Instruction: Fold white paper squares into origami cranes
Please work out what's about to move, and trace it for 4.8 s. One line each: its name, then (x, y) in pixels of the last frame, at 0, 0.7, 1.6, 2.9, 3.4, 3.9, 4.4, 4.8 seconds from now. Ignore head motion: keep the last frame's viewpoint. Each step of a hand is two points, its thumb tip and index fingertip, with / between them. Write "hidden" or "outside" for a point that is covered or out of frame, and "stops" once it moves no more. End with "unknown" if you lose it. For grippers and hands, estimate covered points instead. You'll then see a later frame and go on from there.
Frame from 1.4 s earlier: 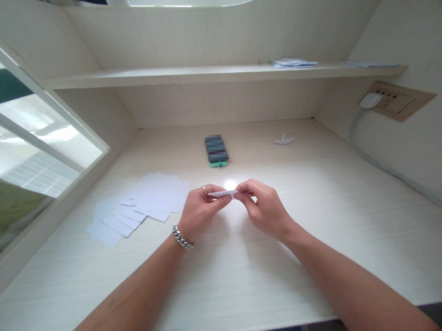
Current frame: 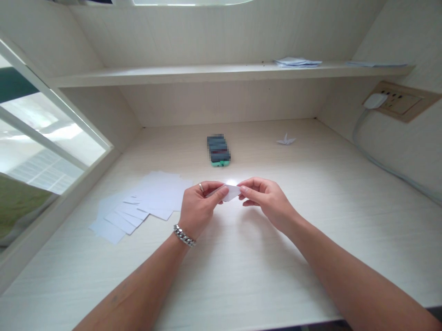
left hand: (230, 190)/(227, 189) (217, 179)/(217, 182) (235, 195)/(230, 204) (233, 192)/(228, 191) (223, 187)/(216, 185) (228, 186)/(228, 186) (233, 194)/(229, 186) (233, 195)/(229, 188)

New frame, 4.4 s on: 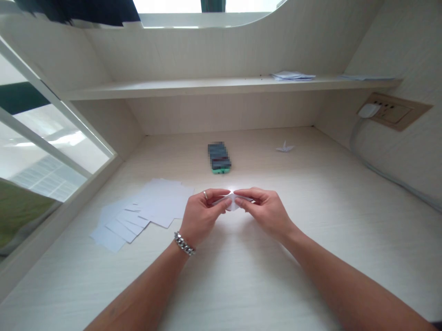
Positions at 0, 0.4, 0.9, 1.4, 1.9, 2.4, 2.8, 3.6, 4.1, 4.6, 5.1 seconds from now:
partly folded white paper: (233, 201) (233, 201) (233, 203) (233, 207) stops
left hand: (235, 202)/(230, 194) (234, 203)/(230, 196) (235, 203)/(232, 200) (236, 205)/(232, 202) (236, 205)/(232, 203) (237, 207)/(235, 204) (236, 209)/(237, 209) (238, 206)/(235, 203) (238, 203)/(234, 202) (233, 198)/(232, 195) (237, 203)/(233, 197)
right hand: (236, 200)/(232, 195) (236, 201)/(233, 195) (235, 203)/(233, 199) (234, 205)/(233, 205) stops

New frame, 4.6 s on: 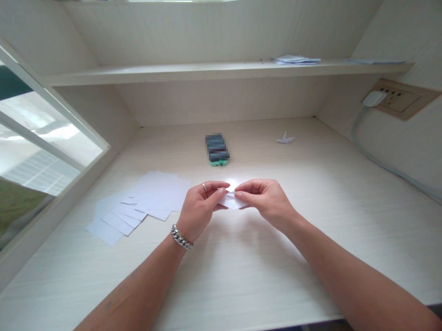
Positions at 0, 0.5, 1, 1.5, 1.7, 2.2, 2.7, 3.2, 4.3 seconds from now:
left hand: (230, 189)/(230, 187) (235, 194)/(231, 188) stops

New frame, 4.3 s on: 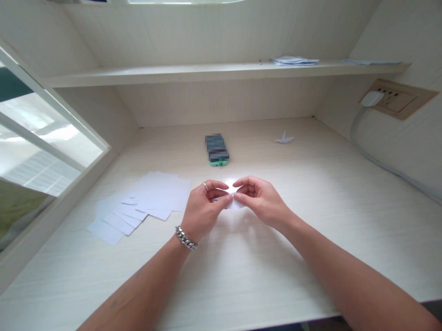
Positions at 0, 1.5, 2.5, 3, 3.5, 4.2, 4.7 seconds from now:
left hand: (235, 197)/(227, 190) (236, 201)/(230, 195) (237, 202)/(230, 196) (223, 190)/(222, 189) (231, 191)/(230, 196) stops
right hand: (234, 195)/(233, 187) (237, 202)/(236, 193) (237, 201)/(237, 190) (244, 189)/(249, 180) (241, 187)/(241, 180) (234, 192)/(236, 198) (234, 191)/(235, 198)

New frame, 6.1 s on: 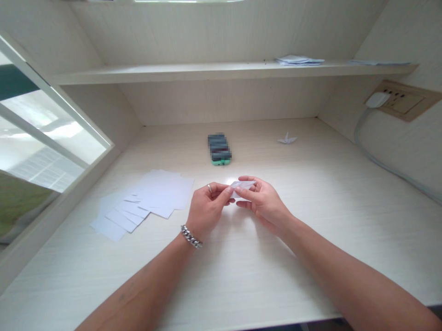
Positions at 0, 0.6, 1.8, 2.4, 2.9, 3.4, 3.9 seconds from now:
partly folded white paper: (239, 188) (245, 209) (234, 198) (235, 198) (235, 199) (237, 201) (235, 197)
left hand: (235, 188)/(233, 192) (240, 202)/(242, 203) (237, 197)/(234, 194) (236, 196)/(233, 193) (238, 199)/(236, 197) (236, 201)/(236, 199) (233, 195)/(232, 191)
right hand: (236, 187)/(241, 179) (241, 207)/(224, 186) (237, 200)/(234, 196) (237, 198)/(234, 193) (238, 200)/(234, 197) (237, 197)/(234, 197) (239, 194)/(235, 195)

